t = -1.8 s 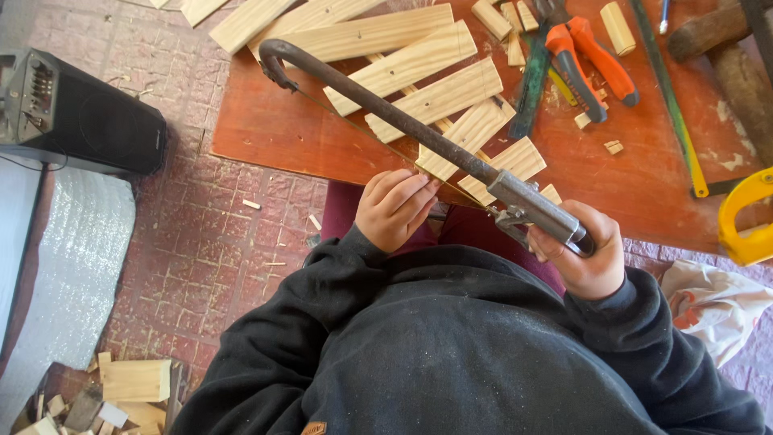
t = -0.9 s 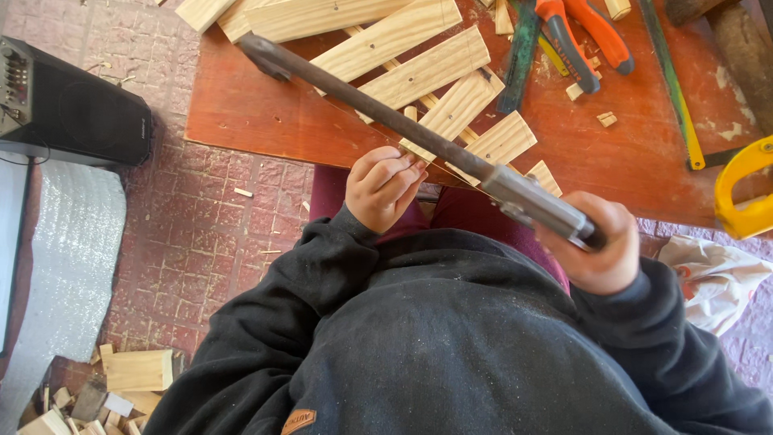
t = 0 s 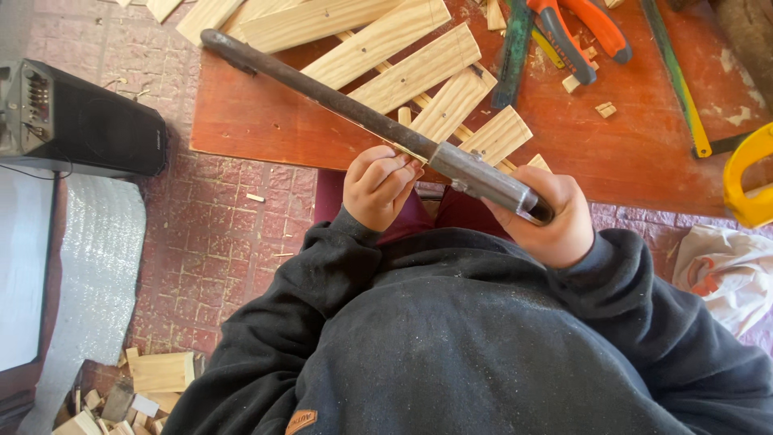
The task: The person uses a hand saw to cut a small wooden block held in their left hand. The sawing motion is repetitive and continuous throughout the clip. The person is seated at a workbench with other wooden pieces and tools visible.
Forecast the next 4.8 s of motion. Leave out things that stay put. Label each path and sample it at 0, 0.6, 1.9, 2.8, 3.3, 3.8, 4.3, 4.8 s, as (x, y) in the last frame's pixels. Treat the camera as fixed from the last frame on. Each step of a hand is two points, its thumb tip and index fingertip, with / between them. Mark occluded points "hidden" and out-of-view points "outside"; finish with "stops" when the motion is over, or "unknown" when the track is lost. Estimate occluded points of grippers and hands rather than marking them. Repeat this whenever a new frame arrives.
metal-framed hacksaw: (380, 124) (387, 124) (407, 125) (389, 134) (415, 140) (451, 156) (433, 141) (392, 136)
right hand: (491, 199)/(502, 198) (501, 202)/(515, 203) (511, 207)/(530, 208) (504, 208)/(515, 199) (528, 228)/(541, 214) (565, 247)/(585, 231) (546, 227)/(566, 225) (504, 213)/(523, 217)

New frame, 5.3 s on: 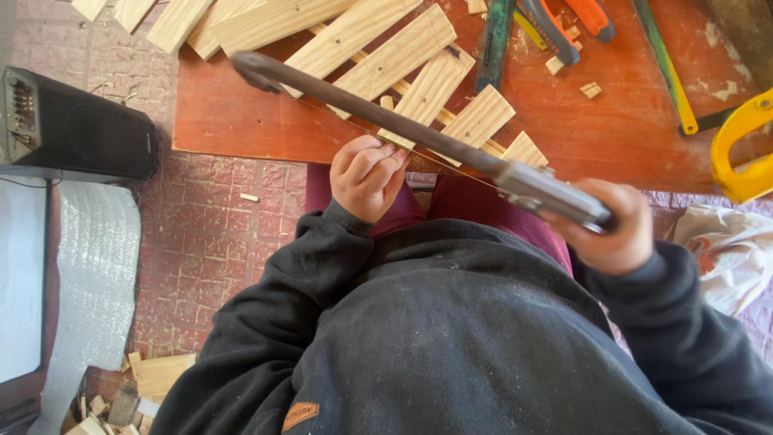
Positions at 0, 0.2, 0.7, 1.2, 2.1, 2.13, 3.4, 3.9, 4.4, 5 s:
metal-framed hacksaw: (423, 135) (376, 132) (449, 146) (395, 138) (359, 123) (359, 124) (435, 149) (382, 124) (374, 120) (373, 117)
right hand: (540, 219)/(559, 202) (495, 200)/(507, 191) (571, 226)/(592, 211) (516, 212)/(531, 204) (478, 193)/(490, 185) (478, 195)/(491, 186) (550, 231)/(566, 201) (495, 200)/(506, 199) (481, 199)/(495, 198) (484, 198)/(497, 198)

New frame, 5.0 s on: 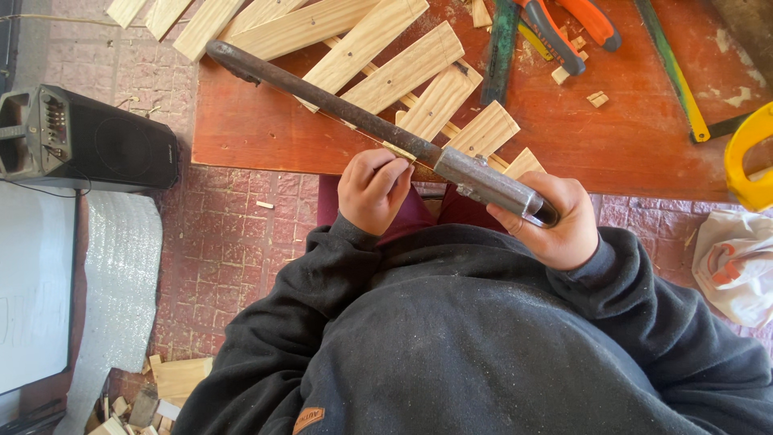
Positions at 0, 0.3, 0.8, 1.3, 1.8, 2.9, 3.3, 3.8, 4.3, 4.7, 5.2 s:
metal-framed hacksaw: (382, 129) (380, 133) (381, 128) (406, 138) (384, 136) (368, 127) (445, 169) (390, 138) (406, 141) (412, 139) (392, 144)
right hand: (491, 207)/(505, 207) (492, 206)/(504, 204) (495, 206)/(510, 208) (518, 218)/(531, 219) (491, 209)/(511, 218) (478, 194)/(493, 194) (562, 251)/(579, 227) (504, 211)/(527, 218) (520, 219)/(538, 215) (529, 220)/(545, 217) (505, 216)/(521, 210)

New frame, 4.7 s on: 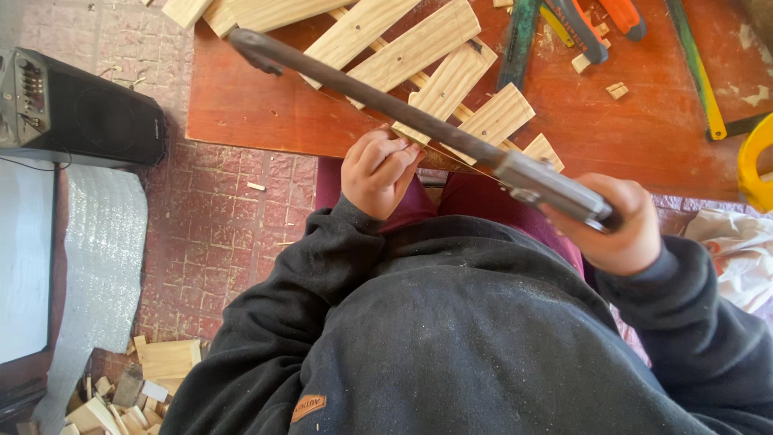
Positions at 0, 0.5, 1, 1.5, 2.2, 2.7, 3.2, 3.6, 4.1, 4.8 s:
metal-framed hacksaw: (423, 123) (403, 128) (449, 149) (386, 125) (380, 118) (378, 103) (379, 95) (403, 114) (412, 123) (426, 131)
right hand: (541, 212)/(558, 210) (518, 208)/(535, 202) (563, 238)/(580, 219) (504, 204)/(515, 195) (497, 197)/(506, 195) (486, 186)/(498, 190) (487, 181)/(499, 185) (515, 198)/(528, 195) (523, 207)/(531, 205) (538, 212)/(548, 207)

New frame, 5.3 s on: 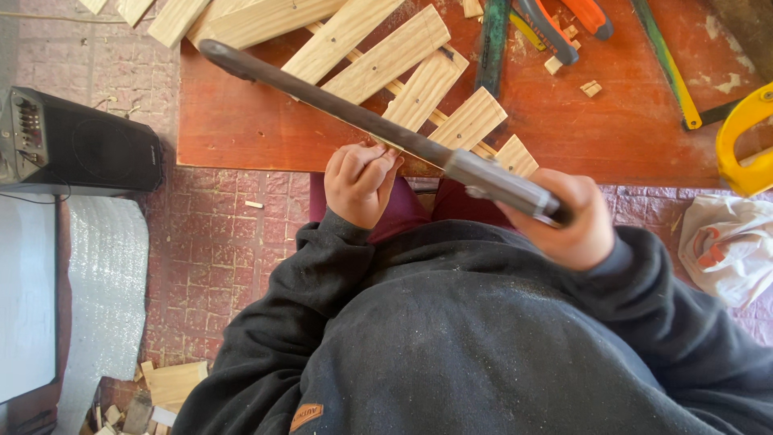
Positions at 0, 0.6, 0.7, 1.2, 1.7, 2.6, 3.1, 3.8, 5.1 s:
metal-framed hacksaw: (386, 130) (363, 126) (361, 130) (451, 145) (385, 135) (382, 140) (425, 157) (371, 136) (389, 147)
right hand: (504, 206)/(516, 201) (479, 200)/(491, 200) (472, 199)/(487, 202) (564, 230)/(593, 222) (502, 206)/(512, 206) (496, 212)/(506, 207) (544, 237)/(555, 222) (487, 210)/(502, 208) (502, 215)/(511, 206)

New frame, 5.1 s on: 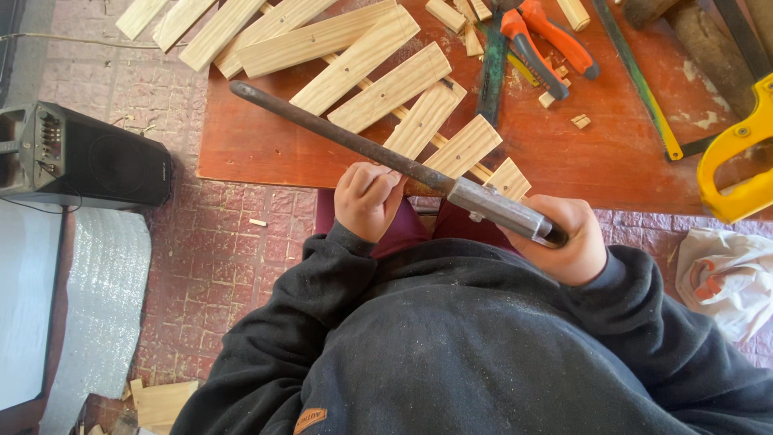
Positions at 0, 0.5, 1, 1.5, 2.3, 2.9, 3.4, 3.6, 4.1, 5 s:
metal-framed hacksaw: (399, 163) (447, 181) (407, 156) (412, 161) (433, 167) (381, 158) (360, 145) (363, 140) (370, 147) (386, 148)
right hand: (502, 229)/(512, 221) (554, 256)/(566, 234) (513, 230)/(521, 227) (517, 233)/(527, 225) (537, 241)/(554, 234) (491, 230)/(503, 217) (467, 217)/(477, 212) (472, 214)/(482, 211) (478, 215)/(487, 214) (502, 215)/(499, 223)

